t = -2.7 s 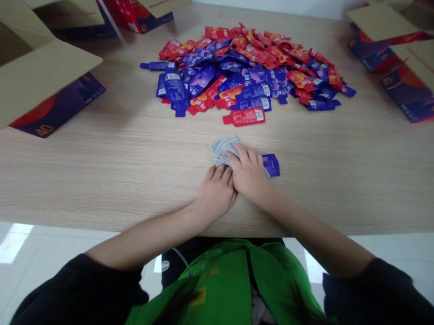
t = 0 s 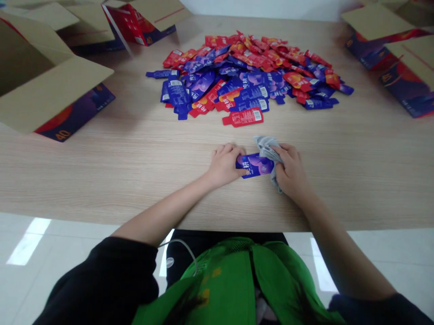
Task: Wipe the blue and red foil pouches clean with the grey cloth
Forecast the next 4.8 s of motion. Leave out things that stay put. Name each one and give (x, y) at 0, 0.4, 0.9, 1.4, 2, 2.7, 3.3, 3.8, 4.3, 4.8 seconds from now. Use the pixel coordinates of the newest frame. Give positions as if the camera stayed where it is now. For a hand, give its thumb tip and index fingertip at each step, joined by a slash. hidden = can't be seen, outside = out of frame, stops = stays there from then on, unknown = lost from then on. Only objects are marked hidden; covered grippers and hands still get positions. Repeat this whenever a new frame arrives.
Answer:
grey cloth: (269, 152) (286, 155) (270, 159) (226, 146) (245, 136) (271, 143) (247, 141) (253, 133) (271, 145) (234, 151)
left hand: (245, 170)/(243, 159) (238, 165)/(242, 170) (236, 180)/(240, 160) (236, 182)/(231, 163) (236, 183)/(234, 161) (235, 180)/(235, 161) (236, 179)/(234, 161) (236, 179)/(235, 161) (235, 179)/(235, 162) (236, 179)/(233, 165)
right hand: (278, 163)/(268, 147) (291, 163)/(286, 141) (279, 166)/(265, 149) (235, 162)/(225, 148) (257, 151)/(245, 136) (277, 160)/(272, 143) (255, 159)/(249, 143) (262, 151)/(251, 135) (276, 162)/(271, 146) (244, 168)/(234, 155)

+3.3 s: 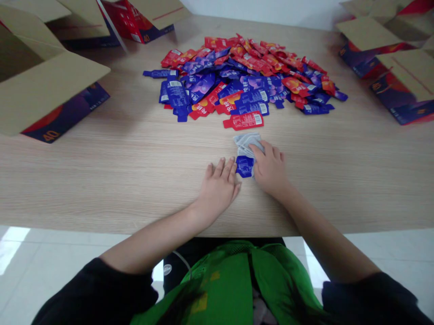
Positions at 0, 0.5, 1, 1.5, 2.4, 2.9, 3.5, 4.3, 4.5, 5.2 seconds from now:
grey cloth: (248, 144) (255, 137) (271, 149) (235, 154) (237, 148) (276, 148) (297, 160) (244, 95) (251, 87) (267, 63)
blue foil pouch: (248, 166) (251, 164) (254, 165) (258, 166) (258, 165) (272, 166) (268, 165) (233, 114) (240, 106) (215, 144)
red foil pouch: (245, 121) (245, 121) (245, 121) (245, 121) (245, 121) (245, 121) (245, 121) (221, 84) (221, 85) (232, 126)
left hand: (238, 183)/(236, 164) (237, 183)/(236, 164) (237, 183)/(236, 165) (237, 183)/(234, 169) (237, 183)/(236, 166) (247, 188)/(254, 165) (250, 182)/(247, 164) (231, 109)/(234, 100) (236, 100)/(238, 100) (252, 79)/(254, 69)
right hand: (256, 162)/(250, 146) (263, 156)/(253, 139) (276, 166)/(272, 150) (246, 172)/(235, 158) (245, 166)/(237, 152) (282, 163)/(277, 149) (302, 172)/(296, 157) (244, 108)/(242, 97) (257, 95)/(252, 85) (267, 74)/(267, 65)

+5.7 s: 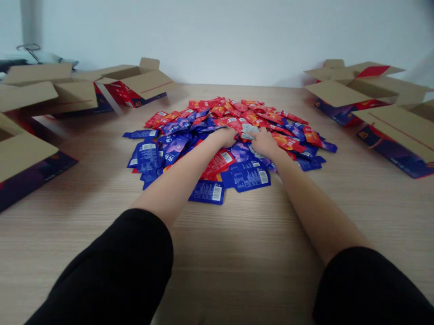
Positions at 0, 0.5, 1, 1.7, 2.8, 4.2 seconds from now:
grey cloth: (250, 132) (256, 156) (249, 221) (255, 183) (229, 227) (190, 271)
red foil pouch: hidden (223, 139) (223, 163) (228, 284) (224, 259) (242, 295)
left hand: (234, 143)/(236, 138) (222, 156)/(234, 152) (219, 179)/(233, 179) (194, 295)/outside (201, 294)/(210, 257) outside/(213, 303)
right hand: (253, 141)/(248, 132) (266, 165)/(253, 154) (264, 240)/(242, 221) (264, 191)/(250, 179) (237, 259)/(227, 226) (210, 310)/(194, 271)

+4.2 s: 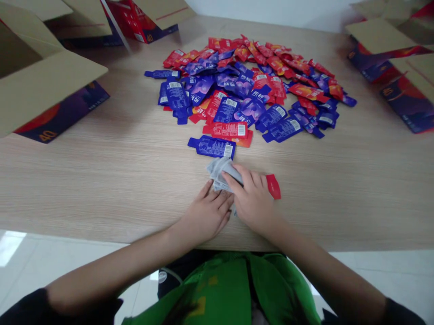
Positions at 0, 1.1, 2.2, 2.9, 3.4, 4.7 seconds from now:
grey cloth: (224, 173) (250, 162) (260, 147) (288, 158) (251, 157) (282, 148)
blue foil pouch: (214, 147) (233, 121) (226, 124) stops
red foil pouch: (259, 188) (247, 180) (257, 172) (261, 172) (255, 175) (261, 170)
red foil pouch: (228, 130) (238, 102) (236, 106) stops
left hand: (231, 211)/(235, 197) (240, 126)/(245, 111) (241, 197)/(241, 172) (240, 194)/(241, 172) (236, 189)/(241, 173) (236, 190)/(241, 171)
right hand: (239, 192)/(226, 174) (258, 182)/(249, 164) (265, 166)/(254, 146) (294, 170)/(285, 151) (258, 178)/(251, 160) (289, 164)/(279, 147)

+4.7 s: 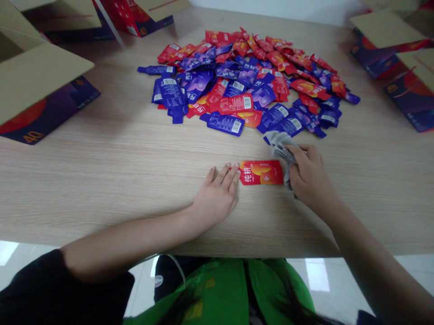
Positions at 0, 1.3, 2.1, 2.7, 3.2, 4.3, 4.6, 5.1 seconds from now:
grey cloth: (283, 149) (250, 152) (256, 154) (232, 155) (284, 155) (238, 148) (268, 150) (237, 152)
red foil pouch: (260, 172) (252, 174) (254, 174) (262, 174) (261, 171) (249, 171) (259, 171) (261, 172)
right hand: (290, 166)/(280, 148) (258, 172)/(253, 155) (261, 178)/(257, 158) (244, 170)/(237, 153) (294, 171)/(288, 153) (253, 166)/(244, 148) (274, 168)/(271, 151) (251, 169)/(241, 152)

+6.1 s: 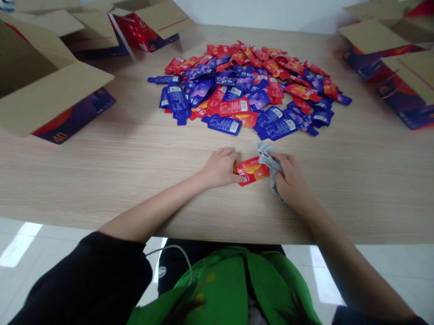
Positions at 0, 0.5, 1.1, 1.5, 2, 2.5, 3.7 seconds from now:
grey cloth: (269, 161) (275, 161) (264, 169) (228, 156) (283, 156) (258, 156) (270, 148)
red foil pouch: (252, 170) (257, 172) (255, 175) (260, 174) (260, 173) stops
left hand: (243, 178)/(237, 165) (240, 183)/(240, 178) (242, 202)/(241, 179) (243, 202)/(239, 183) (238, 195)/(241, 177) stops
right hand: (279, 171)/(268, 155) (280, 171)/(270, 154) (272, 174)/(262, 160) (240, 172)/(231, 159) (290, 168)/(284, 152) (265, 175)/(259, 159) (276, 168)/(264, 150)

